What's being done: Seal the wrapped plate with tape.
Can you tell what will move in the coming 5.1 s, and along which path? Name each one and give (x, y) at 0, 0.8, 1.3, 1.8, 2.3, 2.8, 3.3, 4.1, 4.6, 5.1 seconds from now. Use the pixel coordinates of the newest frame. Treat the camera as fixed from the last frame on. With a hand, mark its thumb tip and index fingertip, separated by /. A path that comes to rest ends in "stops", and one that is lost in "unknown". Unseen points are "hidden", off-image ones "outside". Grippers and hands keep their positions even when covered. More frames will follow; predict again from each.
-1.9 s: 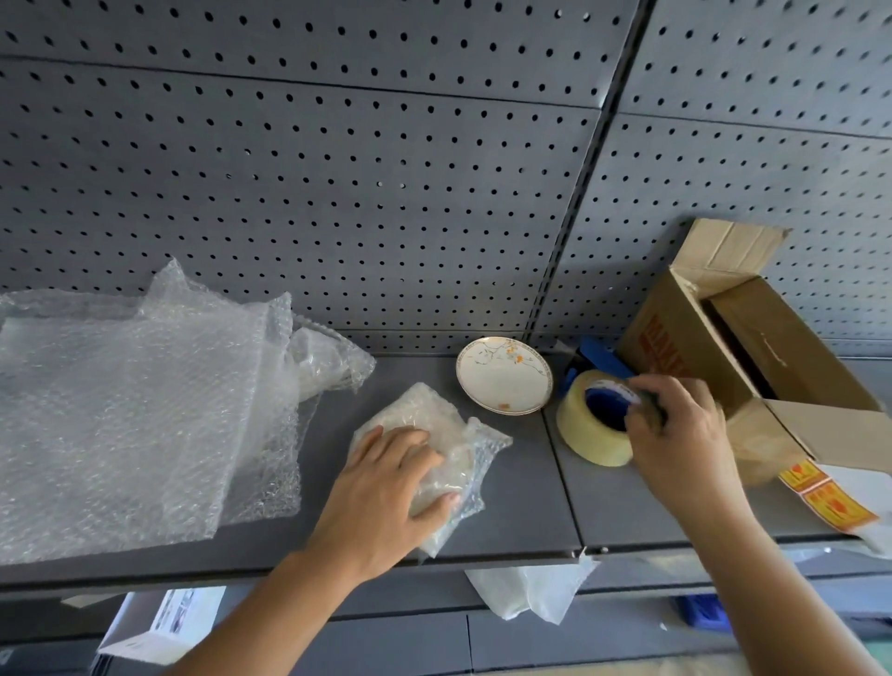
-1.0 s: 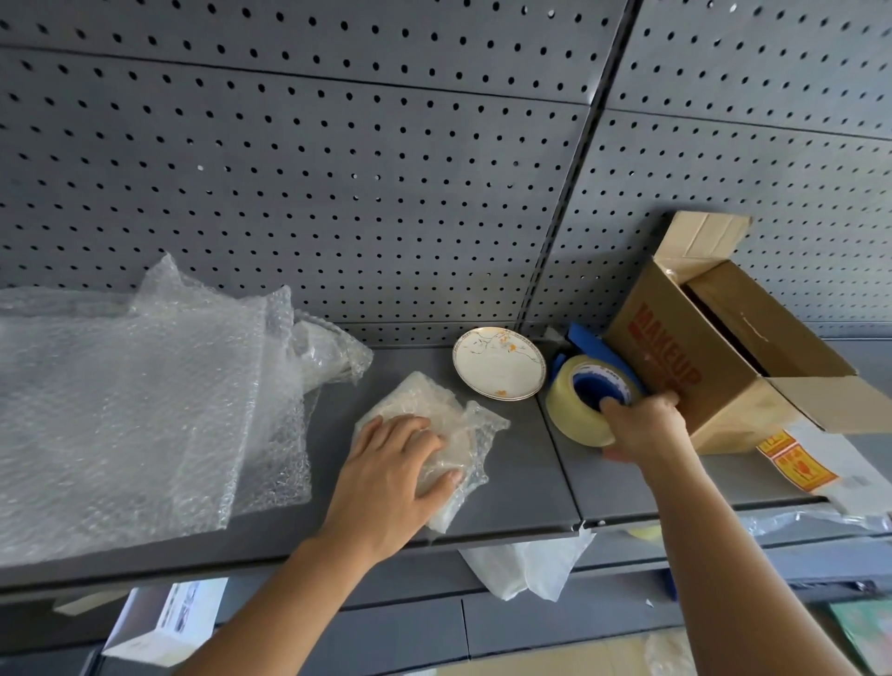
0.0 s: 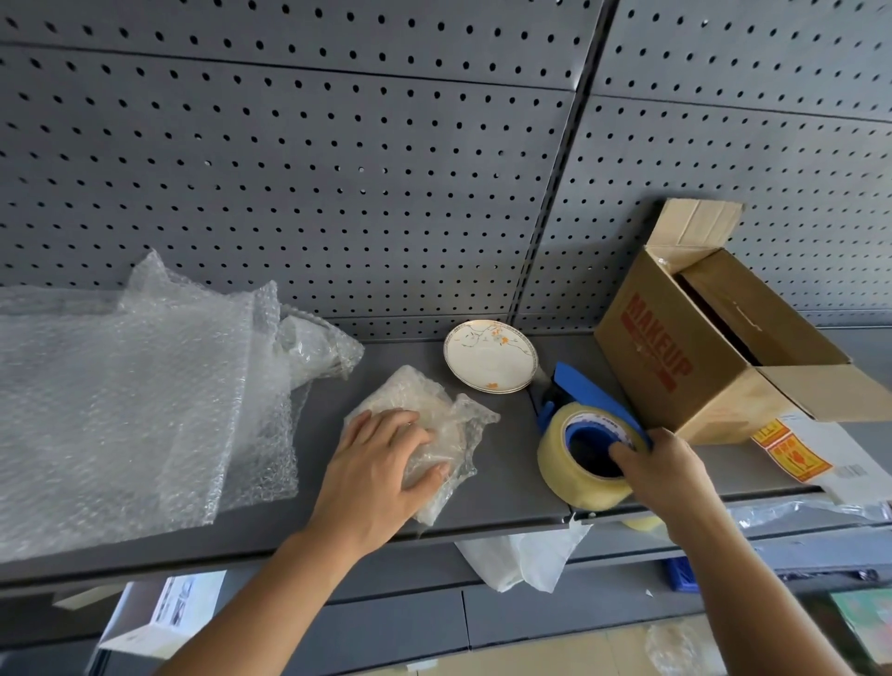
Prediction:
blue tape dispenser with clear tape roll: (588, 443) (567, 393) (409, 386) (402, 387) (409, 391) (415, 395) (428, 403) (437, 401) (445, 406) (447, 415)
bubble-wrapped plate bundle: (421, 436) (421, 436) (421, 436) (421, 436) (421, 436) (421, 436) (417, 458) (413, 456) stops
left hand: (443, 464)/(430, 441) (445, 464)/(431, 439) (443, 461)/(425, 441) (443, 462)/(425, 442) (403, 451)/(419, 430) (329, 418)/(341, 406) (370, 416)/(381, 415) (368, 419)/(374, 427) (369, 423)/(382, 414) (371, 421)/(381, 398)
right hand: (613, 446)/(627, 450) (587, 390)/(573, 349) (415, 360)/(383, 315) (392, 360)/(363, 326) (398, 363)/(372, 333) (414, 367)/(385, 333) (443, 384)/(412, 339) (448, 393)/(406, 345) (450, 412)/(414, 357) (406, 408)/(371, 362)

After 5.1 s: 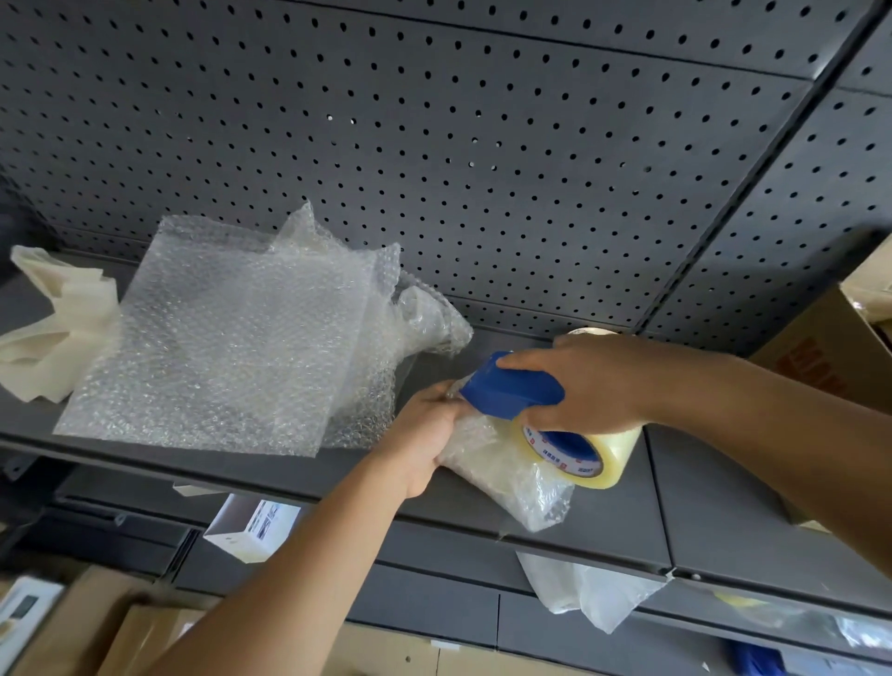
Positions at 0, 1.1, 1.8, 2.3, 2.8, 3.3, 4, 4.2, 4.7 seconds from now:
blue tape dispenser with clear tape roll: (560, 425) (605, 422) (662, 440) (664, 425) (667, 413) (665, 410) (660, 406) (683, 377) (672, 408)
bubble-wrapped plate bundle: (505, 457) (507, 440) (510, 430) (514, 425) (510, 422) (506, 414) stops
left hand: (472, 408)/(486, 388) (458, 404)/(476, 400) (454, 398)/(467, 378) (584, 509)/(528, 437) (553, 505)/(543, 446) (525, 455)/(521, 433) (528, 426)/(507, 456) (530, 421)/(513, 421) (526, 436)/(520, 430)
right hand: (519, 407)/(489, 351) (532, 396)/(489, 368) (577, 407)/(530, 377) (576, 393)/(538, 369) (574, 382)/(544, 367) (580, 374)/(551, 361) (573, 365)/(553, 354) (589, 329)/(559, 316) (583, 362)/(558, 339)

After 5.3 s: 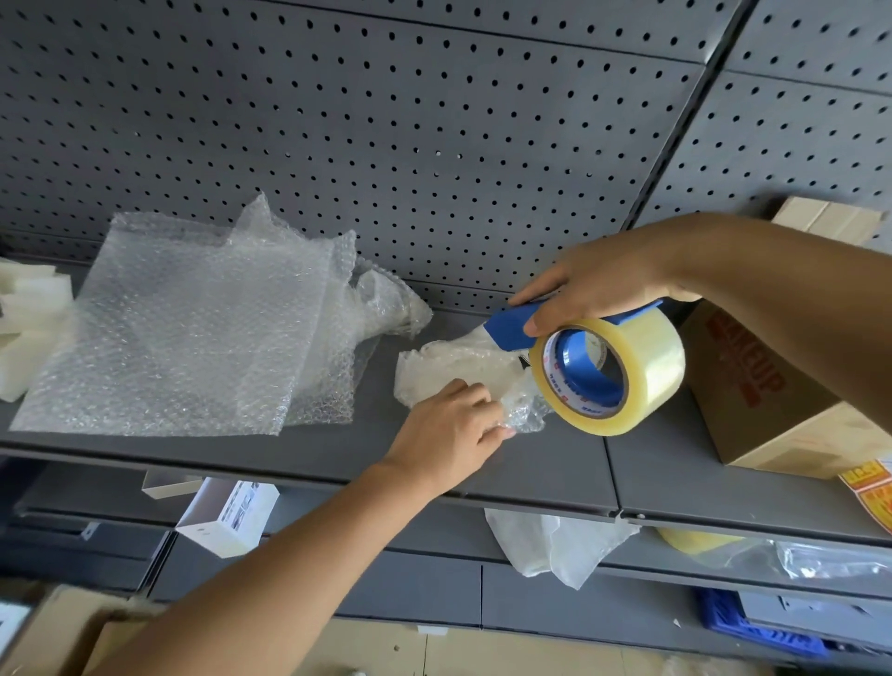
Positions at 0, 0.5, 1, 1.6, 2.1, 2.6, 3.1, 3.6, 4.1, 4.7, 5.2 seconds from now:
blue tape dispenser with clear tape roll: (595, 362) (544, 420) (517, 366) (527, 363) (542, 330) (550, 329) (564, 342) (567, 358) (596, 378) (582, 375) (596, 403)
bubble-wrapped plate bundle: (467, 379) (444, 357) (451, 350) (458, 355) (464, 348) (463, 315) (455, 292) (466, 295) (479, 320) (478, 330) (483, 339)
left hand: (505, 427)/(481, 428) (488, 380)/(485, 388) (475, 327)/(450, 316) (479, 373)/(473, 319) (493, 351)/(476, 316) (481, 320)/(460, 289) (463, 293)/(439, 277) (478, 266)/(458, 264) (476, 292)/(486, 284) (475, 288)/(472, 289) (483, 304)/(462, 302)
right hand: (518, 327)/(502, 307) (512, 390)/(504, 323) (507, 348)/(511, 276) (513, 321)/(508, 267) (512, 275)/(494, 241) (504, 272)/(499, 259) (519, 281)/(511, 265) (536, 324)/(511, 247) (566, 334)/(534, 244) (545, 357)/(513, 272) (540, 357)/(508, 332)

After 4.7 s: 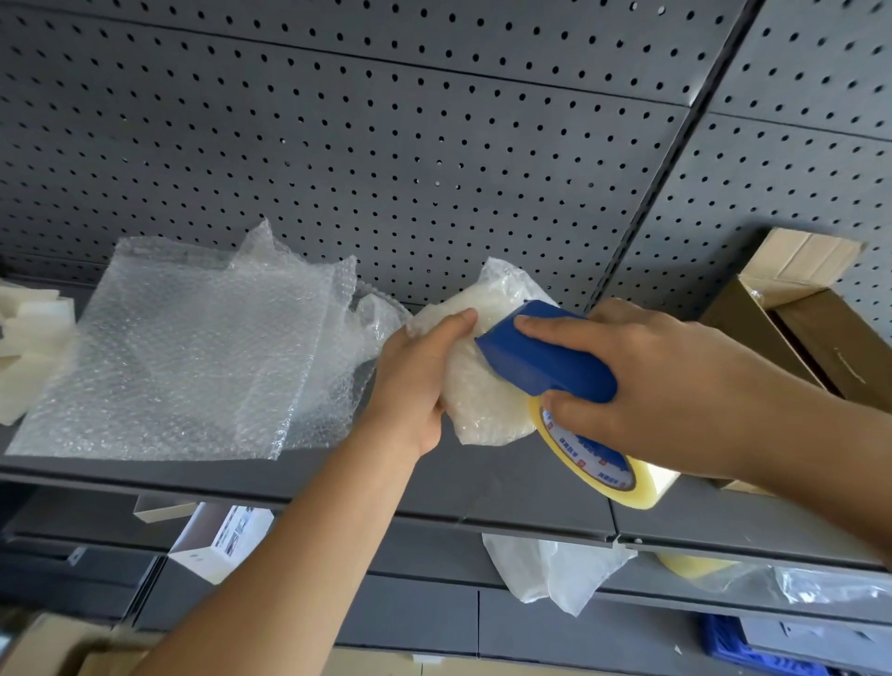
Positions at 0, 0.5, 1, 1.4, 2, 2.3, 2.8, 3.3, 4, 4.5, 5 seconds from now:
blue tape dispenser with clear tape roll: (578, 404) (592, 431) (618, 375) (652, 400) (679, 384) (688, 395) (699, 417) (695, 440) (676, 364) (658, 355) (662, 380)
bubble-wrapped plate bundle: (477, 355) (481, 363) (481, 329) (429, 284) (441, 388) (447, 405) (456, 417) (457, 422) (452, 417) (452, 415) (458, 406)
left hand: (473, 315)/(471, 315) (482, 330)/(460, 327) (491, 318)/(464, 308) (427, 246)/(398, 246) (442, 412)/(460, 392) (486, 462)/(484, 417) (430, 397)/(400, 368) (440, 394)/(430, 395) (429, 394)/(425, 394) (427, 393)/(426, 394) (431, 384)/(431, 379)
right hand: (543, 386)/(511, 302) (537, 385)/(506, 360) (527, 345)/(536, 345) (559, 373)/(538, 370) (672, 356)/(686, 281) (683, 366)/(701, 301) (702, 391)/(721, 330) (695, 414)/(720, 360) (668, 364)/(726, 323) (653, 339)/(693, 308) (654, 356)/(669, 333)

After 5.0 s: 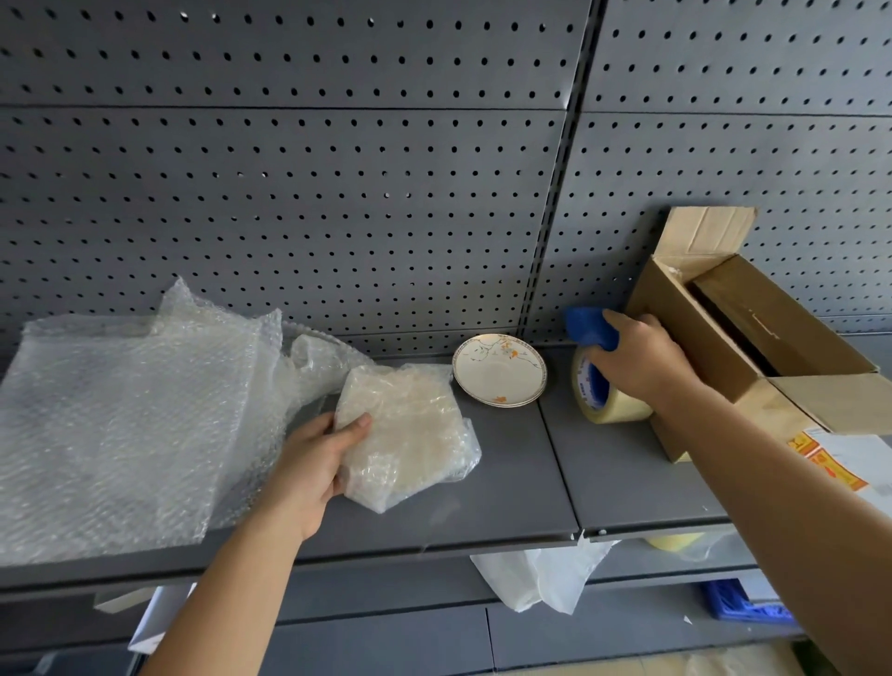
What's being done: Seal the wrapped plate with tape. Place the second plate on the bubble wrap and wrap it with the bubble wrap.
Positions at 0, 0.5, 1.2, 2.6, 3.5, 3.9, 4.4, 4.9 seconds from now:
blue tape dispenser with clear tape roll: (599, 369) (594, 411) stops
bubble-wrapped plate bundle: (404, 433) (415, 413) (460, 431) (544, 428) (416, 362) (405, 363) (407, 378) (407, 378)
white floral plate: (499, 369) (499, 369) (499, 369) (463, 365) (323, 407) (391, 452) (441, 477) (461, 482)
left hand: (372, 418)/(373, 411) (376, 400)/(380, 391) (417, 416)/(423, 408) (427, 343)/(427, 363) (265, 375)/(275, 387) (336, 415)/(340, 431) (392, 451)/(395, 466) (347, 448)/(352, 451)
right hand: (587, 348)/(600, 322) (609, 377)/(601, 383) (514, 406)/(497, 402) (596, 420)/(575, 409) (435, 369)/(438, 358) (436, 367)/(456, 354) (472, 446)/(471, 457) (497, 461)/(492, 465)

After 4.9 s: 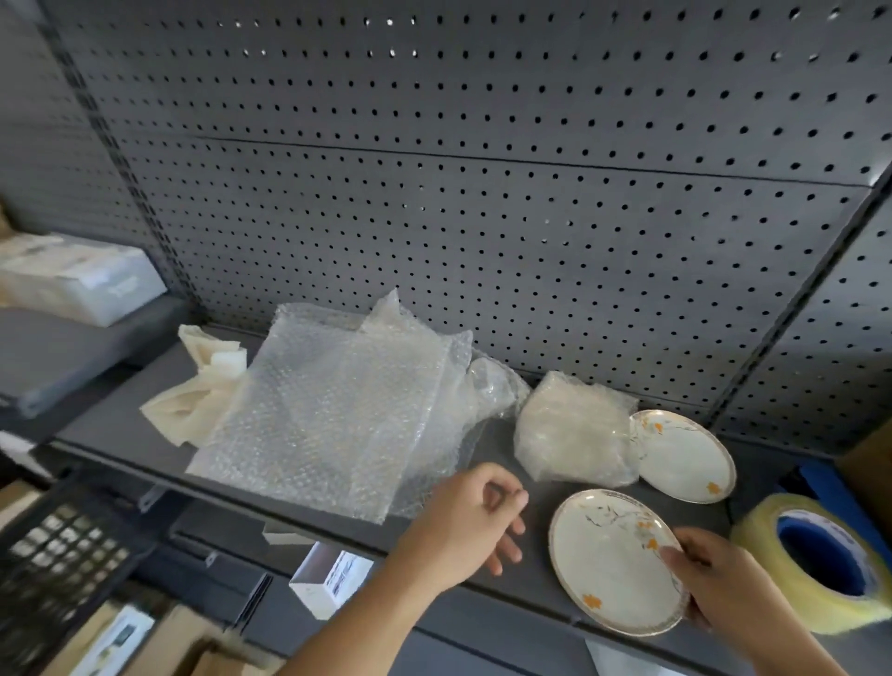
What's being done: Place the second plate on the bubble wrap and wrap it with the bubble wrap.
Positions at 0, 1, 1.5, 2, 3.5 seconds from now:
white floral plate: (617, 560) (610, 556) (610, 556) (610, 556) (691, 583)
large bubble wrap sheet: (328, 411) (333, 397) (373, 409) (405, 419) (444, 462)
left hand: (522, 486)/(525, 491) (237, 383)/(268, 354) unknown
right hand: (665, 553)/(658, 556) (588, 468)/(575, 442) (491, 473)/(526, 452) (649, 447)/(641, 459) (762, 579)/(755, 573)

